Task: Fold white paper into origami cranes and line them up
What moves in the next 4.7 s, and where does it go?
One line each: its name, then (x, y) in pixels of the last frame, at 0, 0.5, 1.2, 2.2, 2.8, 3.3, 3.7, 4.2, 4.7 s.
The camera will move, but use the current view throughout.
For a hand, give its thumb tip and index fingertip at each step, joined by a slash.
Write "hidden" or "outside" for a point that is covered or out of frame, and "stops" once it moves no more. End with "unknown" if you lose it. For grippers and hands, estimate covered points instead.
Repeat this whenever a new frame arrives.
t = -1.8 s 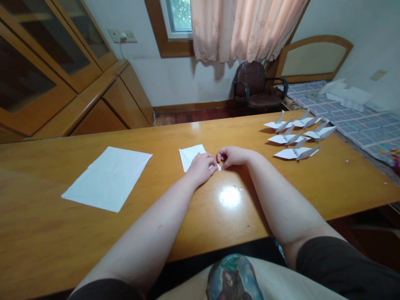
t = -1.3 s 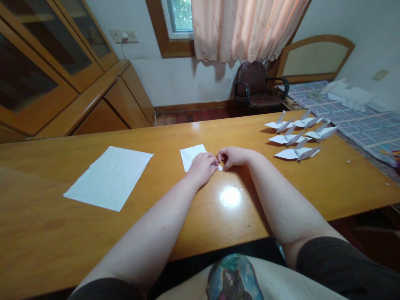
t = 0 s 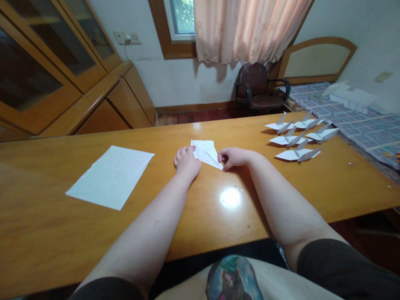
left hand: (196, 160)/(196, 148) (211, 164)/(213, 151) (214, 167)/(217, 154) (214, 167)/(214, 154) (214, 167)/(212, 153) (212, 163)/(216, 161) (208, 160)/(197, 147) (200, 155)/(195, 140) (202, 150)/(184, 131)
right hand: (225, 171)/(221, 163) (224, 171)/(221, 163) (221, 168)/(222, 163) (216, 164)/(221, 162) (229, 166)/(223, 162) (218, 150)/(217, 148) (213, 158)/(213, 146) (212, 156)/(213, 142) (210, 151)/(208, 150)

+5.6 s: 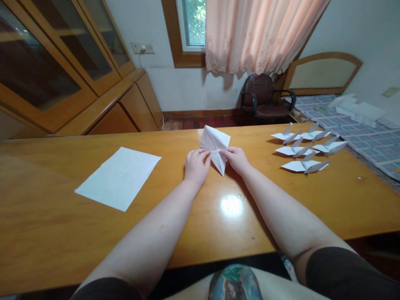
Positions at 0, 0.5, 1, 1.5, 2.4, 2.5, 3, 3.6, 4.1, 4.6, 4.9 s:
partly folded white origami paper: (215, 148) (206, 148) (213, 156) (214, 157) (212, 152) (212, 152) (210, 156) (210, 157) (211, 157) (217, 163) (218, 163)
left hand: (210, 157)/(210, 152) (212, 154)/(211, 148) (207, 159)/(201, 147) (205, 162)/(202, 154) (214, 165)/(216, 163) (215, 167)/(218, 164) (218, 171)/(216, 163) (221, 175)/(216, 163) (221, 173)/(215, 159) (211, 160)/(210, 152) (215, 167)/(213, 154)
right hand: (219, 152)/(220, 157) (215, 156)/(212, 150) (217, 159)/(218, 153) (218, 160)/(219, 155) (219, 158)/(222, 150) (220, 156)/(223, 150) (220, 156)/(218, 155) (215, 161)/(212, 155) (217, 161)/(210, 160) (226, 160)/(217, 157) (223, 157)/(220, 155)

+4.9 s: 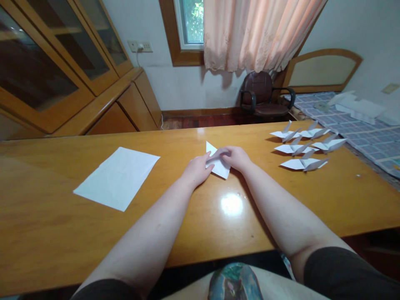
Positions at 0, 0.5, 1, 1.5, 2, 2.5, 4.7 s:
partly folded white origami paper: (217, 162) (214, 158) (211, 157) (210, 156) (213, 154) (212, 152) (214, 155)
left hand: (214, 166)/(212, 153) (205, 160)/(204, 163) (211, 159)/(214, 152) (206, 162)/(211, 153) (213, 167)/(216, 161) (215, 166)/(212, 164) (210, 166)/(213, 165)
right hand: (222, 155)/(219, 154) (223, 151)/(222, 145) (214, 165)/(210, 161) (215, 165)/(208, 163) (216, 160)/(213, 160) (212, 164)/(216, 168) (215, 169)/(216, 169)

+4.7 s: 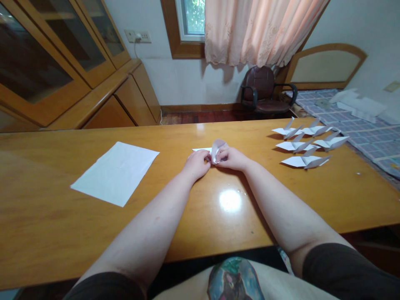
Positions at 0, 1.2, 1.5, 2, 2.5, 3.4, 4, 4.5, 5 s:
right hand: (215, 165)/(216, 165) (211, 165)/(215, 165) (213, 158)/(220, 164) (214, 157)/(219, 162) (213, 156)/(218, 162) (214, 158)/(219, 165) (219, 162)/(219, 167) (217, 159)/(219, 162) (217, 165)/(218, 165)

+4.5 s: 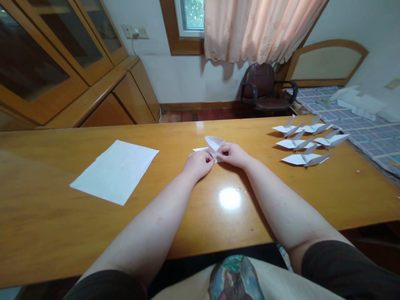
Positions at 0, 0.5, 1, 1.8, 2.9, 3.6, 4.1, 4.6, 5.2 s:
left hand: (214, 160)/(214, 163) (211, 165)/(216, 167) (212, 168)/(218, 168) (210, 167)/(216, 167) stops
right hand: (217, 157)/(219, 160) (217, 163)/(218, 163) (219, 159)/(222, 161) (218, 157)/(219, 160) (221, 159)/(224, 162) (221, 164)/(223, 165) (221, 159)/(221, 161) (217, 156)/(218, 158) (217, 156)/(218, 155)

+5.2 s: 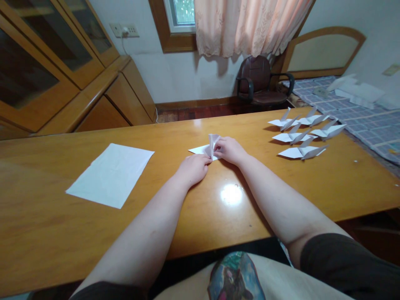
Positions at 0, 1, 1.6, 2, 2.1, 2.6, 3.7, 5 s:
left hand: (206, 166)/(215, 163) (207, 164)/(213, 164) (207, 165)/(213, 163) (207, 164)/(214, 163) (206, 164)/(213, 163) (205, 160)/(207, 161) stops
right hand: (214, 154)/(215, 152) (219, 158)/(221, 153) (227, 155)/(226, 151) (227, 148)/(228, 151) (226, 149)/(228, 153) (222, 151)/(225, 152) (217, 157)/(217, 156) (212, 154)/(211, 155)

